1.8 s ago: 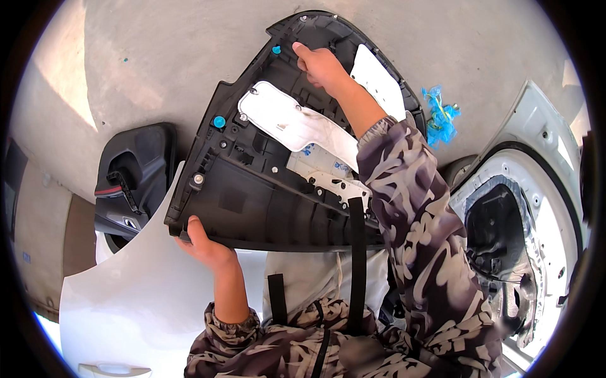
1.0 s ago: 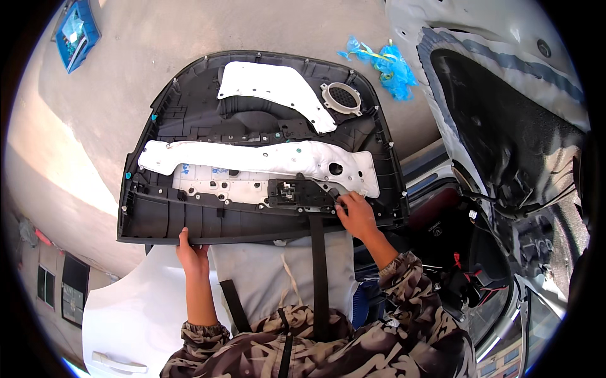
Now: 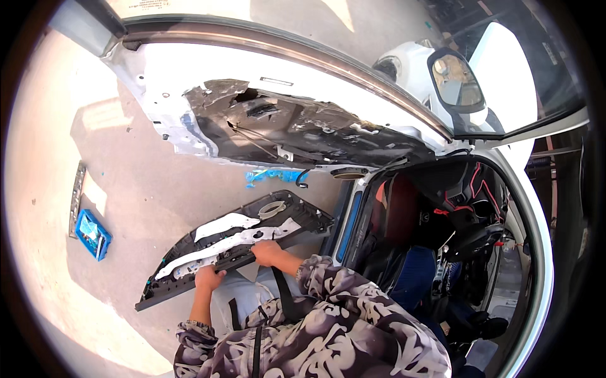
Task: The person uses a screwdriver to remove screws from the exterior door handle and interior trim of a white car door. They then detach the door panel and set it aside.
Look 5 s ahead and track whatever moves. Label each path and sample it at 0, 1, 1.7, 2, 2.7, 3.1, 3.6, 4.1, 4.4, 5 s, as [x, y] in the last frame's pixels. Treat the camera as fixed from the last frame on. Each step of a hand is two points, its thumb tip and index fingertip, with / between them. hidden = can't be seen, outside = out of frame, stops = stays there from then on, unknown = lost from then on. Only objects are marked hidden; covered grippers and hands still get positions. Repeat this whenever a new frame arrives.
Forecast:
black door trim panel with white padding: [237, 244] [353, 244] [335, 217] [345, 210] [356, 207] [357, 204] [358, 204] [359, 208] [355, 205] [350, 204]
black wiring cable with white connector: [303, 184] [303, 184] [337, 176] [336, 198] [395, 159] [407, 144] [405, 149] [390, 211] [380, 211] [363, 210]
left hand: [226, 274]/[217, 274] [320, 288]/[306, 278] [331, 256]/[321, 249] [338, 244]/[329, 237] [340, 232]/[330, 224] [339, 229]/[329, 221] [340, 230]/[330, 223] [346, 235]/[338, 228] [345, 241]/[337, 234] [340, 246]/[333, 236]
right hand: [260, 258]/[262, 254] [369, 264]/[374, 265] [357, 170]/[355, 168] [362, 172]/[360, 174] [409, 166]/[402, 163] [418, 158]/[411, 161] [415, 160]/[411, 163] [402, 201]/[399, 198] [392, 197]/[388, 195] [375, 209]/[364, 208]

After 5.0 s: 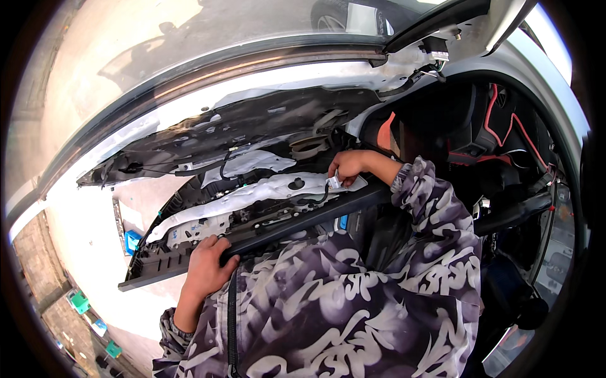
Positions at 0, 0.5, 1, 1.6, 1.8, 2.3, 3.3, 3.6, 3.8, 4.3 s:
black wiring cable with white connector: [333, 181] [339, 177] [333, 177] [327, 184] [332, 186] [326, 182] [325, 187] [327, 189] [322, 189] [313, 189]
left hand: [236, 259]/[227, 249] [233, 253]/[225, 243] [234, 252]/[226, 242] [242, 249]/[231, 239] [246, 249]/[235, 238] stops
right hand: [341, 181]/[330, 180] [347, 177]/[338, 177] [342, 172]/[330, 173] [326, 178]/[341, 170] [335, 179]/[348, 172] [331, 174]/[339, 172] [320, 180]/[337, 184] [317, 184]/[336, 186] [318, 183]/[339, 179] [306, 177]/[324, 178]

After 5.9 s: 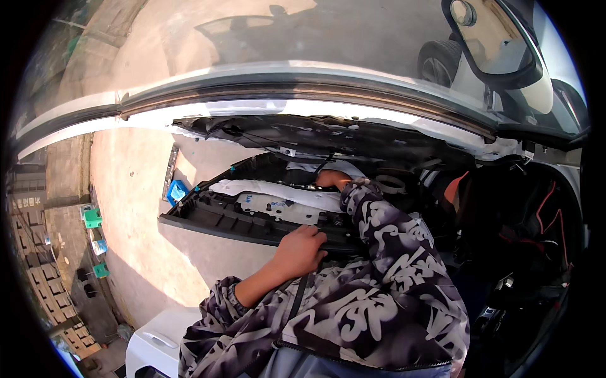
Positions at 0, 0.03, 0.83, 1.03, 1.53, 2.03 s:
black door trim panel with white padding: [289, 206] [290, 206] [286, 201] [290, 198] [374, 196] [362, 193]
left hand: [323, 254]/[320, 244] [324, 254]/[320, 243] [329, 236]/[324, 226] [327, 229]/[322, 218] [344, 205]/[334, 198] [350, 217]/[344, 211]
right hand: [316, 183]/[319, 182] [315, 183]/[319, 182] [325, 180]/[328, 180] [349, 194]/[351, 191] [347, 218]/[348, 211] [319, 173]/[317, 173]

